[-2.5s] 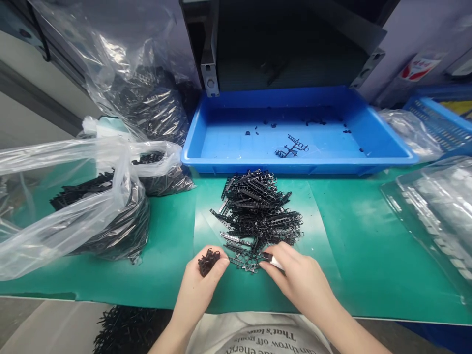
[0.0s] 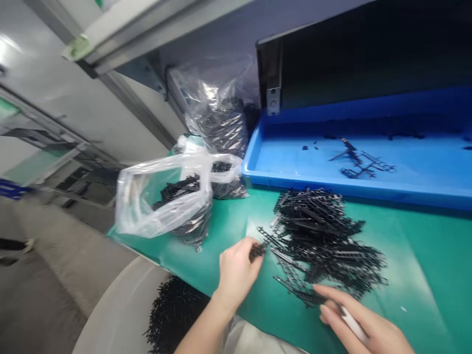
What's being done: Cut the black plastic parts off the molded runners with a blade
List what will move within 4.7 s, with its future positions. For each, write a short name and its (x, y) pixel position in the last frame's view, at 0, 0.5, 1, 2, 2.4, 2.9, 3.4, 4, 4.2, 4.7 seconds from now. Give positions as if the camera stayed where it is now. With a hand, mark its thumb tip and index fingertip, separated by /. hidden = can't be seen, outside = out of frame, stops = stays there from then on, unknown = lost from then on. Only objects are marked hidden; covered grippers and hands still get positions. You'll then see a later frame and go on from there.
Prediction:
white-handled craft knife: (353, 324) (346, 313) (338, 301) (328, 314) (329, 314) (357, 315) (335, 293) (368, 305) (361, 302) (327, 307)
bunch of black plastic strips: (257, 252) (266, 264) (281, 284) (286, 290) (279, 283) (280, 260) (291, 266) (289, 284) (287, 276) (284, 277)

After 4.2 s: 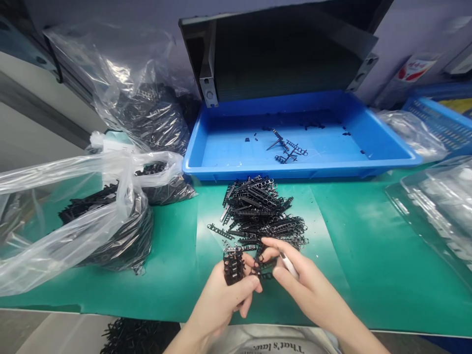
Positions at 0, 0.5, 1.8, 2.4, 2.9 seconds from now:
white-handled craft knife: (288, 265) (267, 279) (273, 248) (278, 258) (288, 269)
bunch of black plastic strips: (234, 265) (232, 267) (205, 252) (205, 250) (233, 265)
left hand: (259, 274)/(255, 265) (253, 272)/(250, 265) (227, 245)/(227, 255) (224, 240)/(220, 249) (259, 269)/(256, 262)
right hand: (270, 264)/(257, 243) (267, 280)/(250, 261) (268, 247)/(263, 241) (272, 255)/(258, 257) (277, 272)/(264, 251)

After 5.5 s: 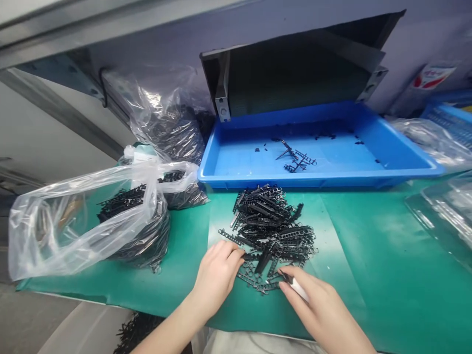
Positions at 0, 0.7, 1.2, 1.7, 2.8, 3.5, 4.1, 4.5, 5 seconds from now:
white-handled craft knife: (297, 287) (299, 287) (279, 291) (278, 291) (315, 292) (296, 285) (281, 296) (283, 293) (279, 289)
bunch of black plastic strips: (249, 258) (262, 293) (262, 282) (262, 282) (257, 264) (258, 289) (253, 287) (256, 284) (257, 282)
left hand: (242, 259)/(246, 257) (273, 290)/(272, 293) (270, 282)/(267, 287) (271, 280)/(267, 286) (261, 265)/(261, 262) (279, 294)/(269, 294) (272, 286)/(268, 284) (277, 281)/(270, 282) (272, 278)/(268, 286)
right hand: (283, 279)/(274, 275) (279, 281)/(272, 281) (278, 292)/(260, 269) (280, 294)/(263, 274) (299, 283)/(287, 268) (274, 278)/(276, 291) (282, 297)/(263, 276) (286, 294)/(267, 275) (284, 295)/(267, 270)

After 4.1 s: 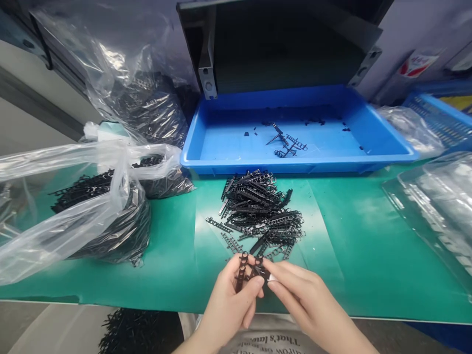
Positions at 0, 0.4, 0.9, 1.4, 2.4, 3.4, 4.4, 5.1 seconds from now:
white-handled craft knife: (271, 279) (272, 276) (268, 272) (294, 266) (292, 258) (274, 296) hidden (286, 268)
bunch of black plastic strips: (243, 272) (246, 269) (247, 267) (241, 247) (244, 270) (240, 290) (207, 240) (235, 269)
left hand: (262, 270)/(258, 268) (266, 265)/(260, 266) (261, 262)/(257, 270) (234, 250)/(241, 242) (263, 268)/(263, 263) (263, 287)/(260, 278) (201, 242)/(217, 237) (254, 250)/(263, 244)
right hand: (271, 280)/(252, 262) (275, 277)/(256, 260) (273, 277)/(256, 255) (276, 258)/(267, 251) (278, 248)/(268, 255) (279, 298)/(255, 274) unknown

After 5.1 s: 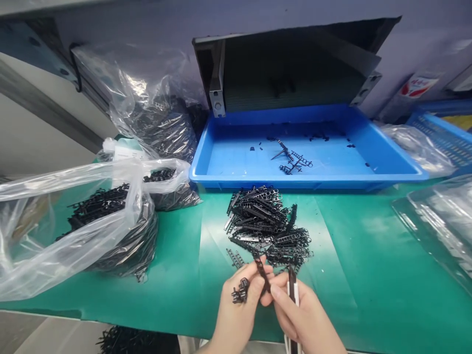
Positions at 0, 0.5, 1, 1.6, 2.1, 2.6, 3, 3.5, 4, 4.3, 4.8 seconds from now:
white-handled craft knife: (294, 293) (286, 318) (280, 295) (275, 296) (278, 290) (295, 302) (285, 298) (284, 285) (271, 288) (270, 291) (264, 288)
bunch of black plastic strips: (240, 291) (243, 300) (242, 288) (243, 288) (225, 279) (225, 274) (226, 271) (237, 299) (237, 284) stops
left hand: (260, 271)/(269, 264) (265, 282)/(276, 292) (266, 286)/(266, 295) (270, 285)/(262, 286) (241, 272)/(240, 272) (216, 269)/(234, 268) (214, 263)/(234, 256) (257, 308)/(256, 302) (260, 278)/(256, 273) (262, 281)/(257, 277) (257, 278)/(254, 277)
right hand: (269, 280)/(268, 298) (267, 302)/(270, 311) (282, 297)/(263, 271) (279, 298)/(259, 275) (280, 296)/(264, 272) (273, 291)/(263, 287) (265, 290)/(258, 288) (259, 279)/(257, 293) (272, 290)/(254, 271) stops

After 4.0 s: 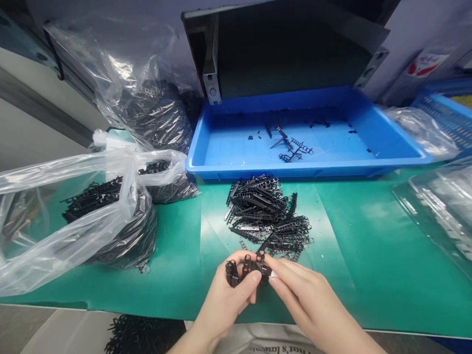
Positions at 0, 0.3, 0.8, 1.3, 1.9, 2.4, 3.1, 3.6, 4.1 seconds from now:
white-handled craft knife: (273, 274) (271, 277) (266, 275) (277, 245) (277, 245) (296, 265) (282, 275) (276, 278) (276, 277)
bunch of black plastic strips: (239, 271) (239, 271) (237, 273) (219, 261) (215, 254) (221, 253) (245, 267) (247, 270) (248, 272)
left hand: (261, 265)/(257, 261) (264, 268)/(258, 264) (259, 265)/(256, 264) (237, 251)/(232, 255) (235, 243)/(229, 252) (245, 252)/(242, 256) (269, 270)/(261, 263) (268, 271)/(263, 268) (264, 271)/(259, 267)
right hand: (273, 276)/(255, 259) (274, 276)/(258, 257) (272, 276)/(256, 256) (285, 243)/(273, 239) (282, 244)/(276, 244) (287, 258)/(274, 265) (282, 277)/(262, 257) (282, 277)/(262, 259) (281, 279)/(265, 256)

